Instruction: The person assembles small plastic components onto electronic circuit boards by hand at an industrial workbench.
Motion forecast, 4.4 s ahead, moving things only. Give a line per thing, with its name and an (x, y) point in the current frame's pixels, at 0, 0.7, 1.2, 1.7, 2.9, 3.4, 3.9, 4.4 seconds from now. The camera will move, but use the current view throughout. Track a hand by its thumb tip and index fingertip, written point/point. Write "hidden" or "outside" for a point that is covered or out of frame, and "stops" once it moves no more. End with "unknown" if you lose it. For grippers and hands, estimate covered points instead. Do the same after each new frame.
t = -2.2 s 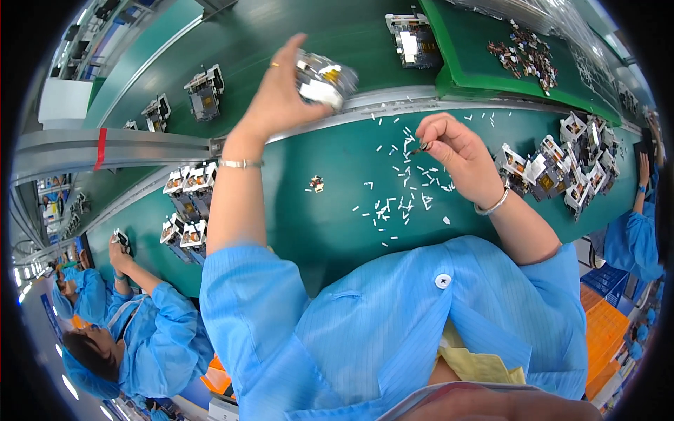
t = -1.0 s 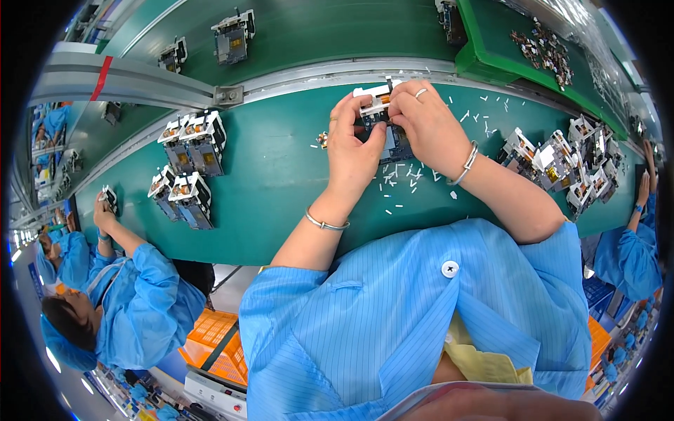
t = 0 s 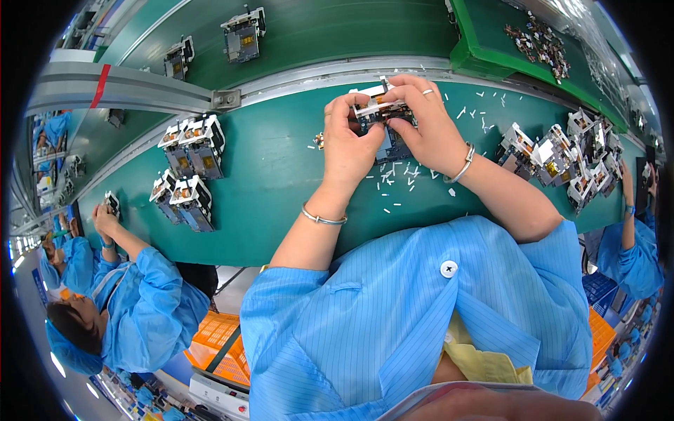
circuit board assembly with white frame: (383, 122) (392, 126) (393, 120) (383, 29) (414, 2) stops
circuit board assembly with white frame: (243, 35) (243, 35) (243, 35) (243, 35) (243, 35) (243, 35) (243, 35) (325, 6)
small brown flex component: hidden hidden hidden hidden (370, 141) (368, 137) (372, 121) (400, 101)
left hand: (377, 124)/(365, 101) (376, 122)/(369, 103) (373, 127)/(372, 110) (308, 124)/(296, 106) (335, 140)/(325, 131) (360, 136)/(362, 133) (367, 120)/(369, 119) (331, 14)/outside
right hand: (393, 122)/(390, 106) (388, 126)/(387, 103) (389, 127)/(387, 105) (395, 20)/(392, 8) (378, 143)/(378, 139) (380, 137)/(380, 134) (378, 125)/(374, 117) (404, 98)/(398, 92)

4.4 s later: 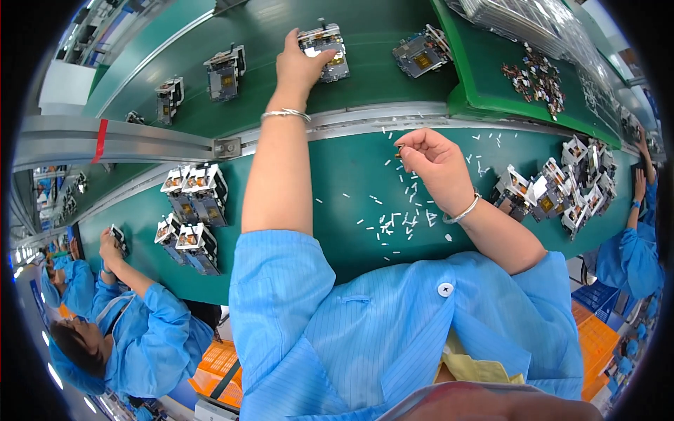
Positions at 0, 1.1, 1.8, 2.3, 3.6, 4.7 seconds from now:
circuit board assembly with white frame: (324, 53) (375, 190) (378, 188) (380, 185) (422, 80) (422, 80)
circuit board assembly with white frame: (224, 73) (224, 73) (224, 73) (224, 73) (224, 73) (302, 40)
small brown flex component: (399, 153) (386, 174) hidden hidden hidden hidden
small brown flex component: (299, 205) (299, 205) (299, 205) (299, 205) (375, 204) (384, 168)
left hand: (329, 54)/(297, 33) (377, 185)/(363, 148) (377, 174)/(365, 144) (378, 172)/(366, 142) (370, 192)/(376, 185) (312, 54)/(269, 29)
right hand: (404, 150)/(398, 144) (395, 172)/(394, 168) (393, 173)/(391, 164) (390, 169)/(384, 149) (388, 205)/(384, 200) (392, 164)/(389, 161)

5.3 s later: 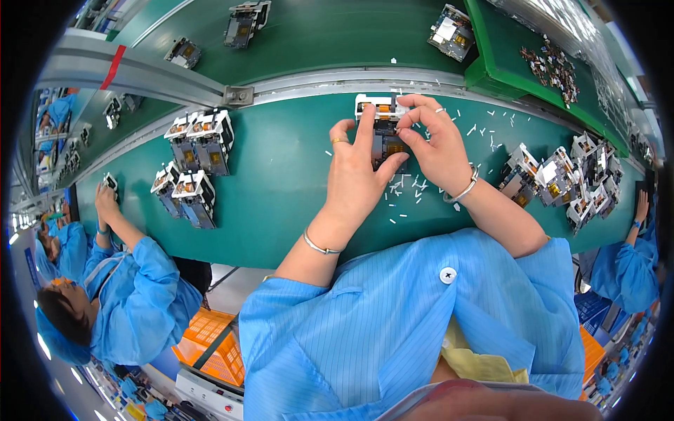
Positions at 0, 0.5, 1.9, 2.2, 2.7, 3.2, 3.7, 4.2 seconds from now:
circuit board assembly with white frame: (382, 129) (379, 142) (386, 141) (388, 110) (389, 10) (420, 12) stops
small brown flex component: hidden hidden hidden hidden hidden (479, 84) (413, 161) (404, 151)
left hand: (394, 158)/(366, 105) (376, 148)/(368, 117) (372, 139)/(371, 120) (367, 112)/(362, 92) (376, 7)/outside (445, 114)/(449, 112) (407, 164)/(409, 160) (387, 141)/(395, 147)
right hand: (402, 132)/(404, 127) (395, 137)/(395, 133) (395, 138)/(394, 116) (453, 131)/(453, 115) (526, 50)/(530, 47) (489, 85)/(491, 80) (421, 163)/(424, 155) (414, 156)/(415, 148)

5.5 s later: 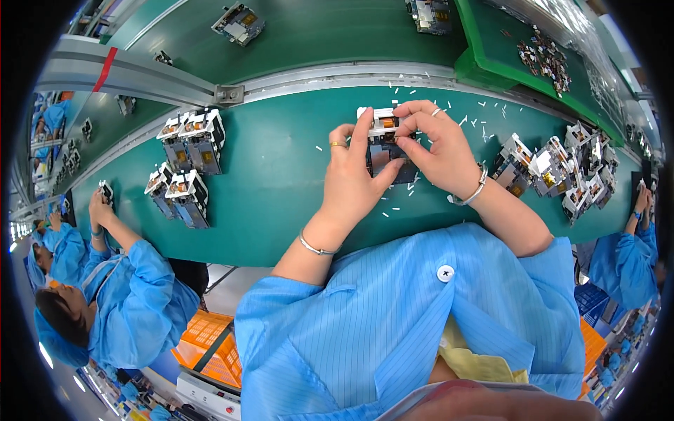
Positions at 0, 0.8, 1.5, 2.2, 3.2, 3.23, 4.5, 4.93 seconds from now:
circuit board assembly with white frame: (386, 143) (382, 144) (385, 147) (409, 39) (417, 8) stops
circuit board assembly with white frame: (238, 24) (238, 24) (238, 24) (238, 24) (338, 95) (338, 100) (330, 124) (330, 124)
small brown flex component: hidden hidden hidden hidden (425, 126) (421, 131) (394, 162) (395, 166)
left hand: (397, 163)/(370, 112) (382, 152)/(376, 121) (379, 147)/(377, 126) (370, 57)/(361, 40) (348, 126)/(329, 77) (347, 128)/(328, 83) (395, 172)/(390, 167) (386, 170)/(391, 178)
right hand: (403, 141)/(405, 137) (399, 146)/(400, 140) (396, 148)/(397, 125) (508, 46)/(519, 30) (437, 121)/(421, 125) (433, 126)/(417, 128) (404, 164)/(407, 158) (400, 169)/(399, 159)

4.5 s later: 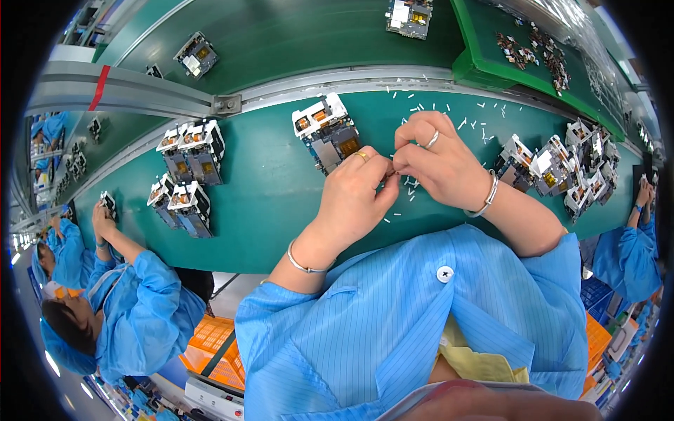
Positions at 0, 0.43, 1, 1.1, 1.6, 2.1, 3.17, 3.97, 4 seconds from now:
circuit board assembly with white frame: (327, 132) (327, 132) (338, 133) (338, 131) (333, 131) (337, 134) (352, 30) (406, 5) (406, 5)
left hand: (394, 177)/(389, 173) (385, 177)/(390, 185) (334, 143)/(310, 105) (337, 146)/(315, 106) (338, 137)/(316, 104) (337, 135)/(317, 109) (332, 32)/(323, 13) (413, 139)/(418, 144) (407, 147)/(411, 151)
right hand: (403, 170)/(406, 164) (400, 175)/(398, 165) (354, 132)/(356, 126) (350, 129)/(350, 125) (351, 127)/(349, 122) (349, 128)/(348, 121) (499, 35)/(499, 30) (435, 150)/(432, 137) (427, 160)/(424, 146)

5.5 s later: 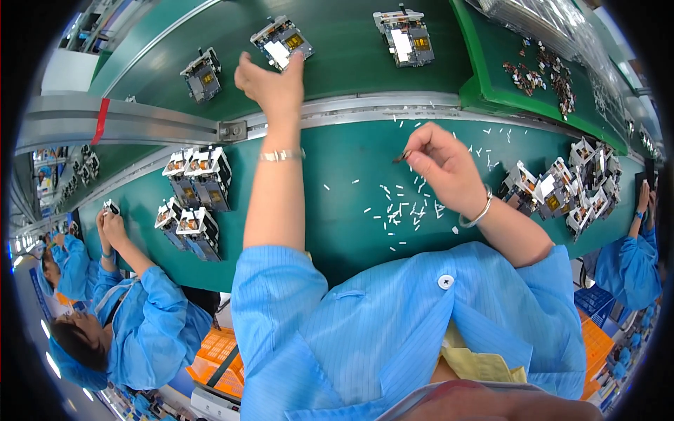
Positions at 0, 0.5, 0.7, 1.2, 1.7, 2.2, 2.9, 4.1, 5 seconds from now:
circuit board assembly with white frame: (281, 43) (299, 46) (299, 41) (369, 131) (387, 176) stops
small brown flex component: (400, 158) (393, 151) (378, 175) (408, 159) hidden hidden hidden hidden hidden
left hand: (299, 58)/(244, 53) (276, 59)/(272, 50) (273, 53)/(272, 49) (339, 115)/(346, 107) (373, 184)/(370, 154) (378, 183)/(371, 153) (380, 178)/(368, 153) (383, 181)/(370, 155) (383, 179)/(378, 144)
right hand: (408, 159)/(408, 156) (402, 154)/(402, 150) (387, 176)/(387, 171) (419, 162)/(419, 158) (401, 175)/(401, 170) stops

